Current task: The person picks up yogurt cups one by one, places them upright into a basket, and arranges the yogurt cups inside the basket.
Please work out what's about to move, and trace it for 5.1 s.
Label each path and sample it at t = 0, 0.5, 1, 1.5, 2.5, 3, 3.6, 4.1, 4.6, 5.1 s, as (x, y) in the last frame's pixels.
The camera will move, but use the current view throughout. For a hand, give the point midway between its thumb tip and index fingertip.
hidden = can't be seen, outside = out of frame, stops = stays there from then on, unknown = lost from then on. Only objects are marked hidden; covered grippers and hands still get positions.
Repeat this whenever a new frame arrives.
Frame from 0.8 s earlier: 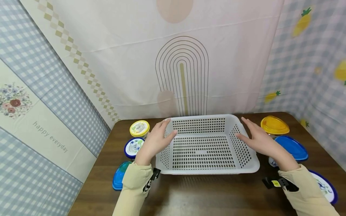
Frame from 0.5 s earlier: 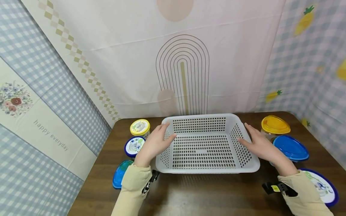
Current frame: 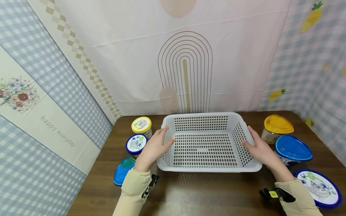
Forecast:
yogurt cup with triangular blue lid: (123, 172) (123, 172) (123, 172) (123, 172) (123, 172) (123, 172) (123, 172) (130, 173) stops
left hand: (173, 132) (168, 133) (161, 130) (150, 134) (132, 145) (130, 154) (128, 162) (130, 165) (131, 168) (131, 168)

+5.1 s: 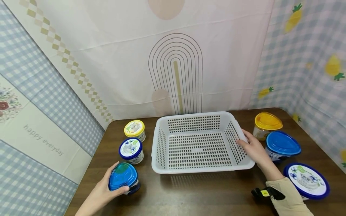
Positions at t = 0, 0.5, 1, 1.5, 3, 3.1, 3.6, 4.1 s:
yogurt cup with triangular blue lid: (124, 179) (123, 179) (121, 177) (122, 172) (132, 144) (134, 143) (142, 133) (150, 126)
left hand: (125, 173) (124, 173) (123, 169) (124, 166) (132, 138) (134, 137) (142, 128) (151, 121)

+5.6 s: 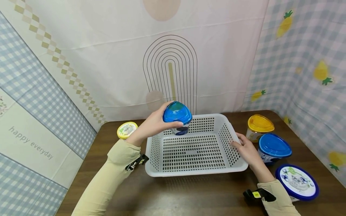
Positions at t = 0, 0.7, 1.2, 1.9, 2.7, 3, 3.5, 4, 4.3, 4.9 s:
yogurt cup with triangular blue lid: (178, 117) (191, 117) (200, 116) (207, 120) (214, 127) stops
left hand: (179, 111) (193, 112) (201, 112) (208, 114) (215, 122) stops

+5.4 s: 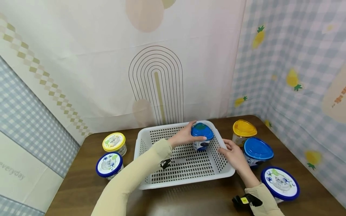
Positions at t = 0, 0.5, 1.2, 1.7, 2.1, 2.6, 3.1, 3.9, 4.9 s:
left hand: (201, 128) (195, 129) (183, 127) (176, 124) (166, 121) (144, 118) (120, 122) (100, 145) (103, 161)

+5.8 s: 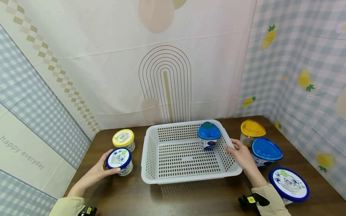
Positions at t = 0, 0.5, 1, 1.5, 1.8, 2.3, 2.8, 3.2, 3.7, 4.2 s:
small round yogurt cup with blue-rimmed white lid: (120, 161) (120, 161) (120, 161) (119, 162) (119, 162) (115, 154) (114, 145) (122, 136) (139, 129) (155, 120)
left hand: (117, 159) (117, 159) (118, 160) (118, 160) (117, 159) (112, 153) (111, 144) (120, 135) (139, 127) (155, 119)

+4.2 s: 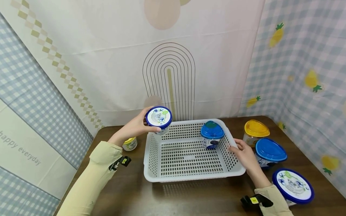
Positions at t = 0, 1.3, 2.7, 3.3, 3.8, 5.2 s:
small round yogurt cup with blue-rimmed white lid: (159, 120) (190, 118) (188, 132) (188, 134) (189, 136) (191, 138)
left hand: (158, 117) (188, 115) (188, 128) (188, 130) (188, 133) (190, 135)

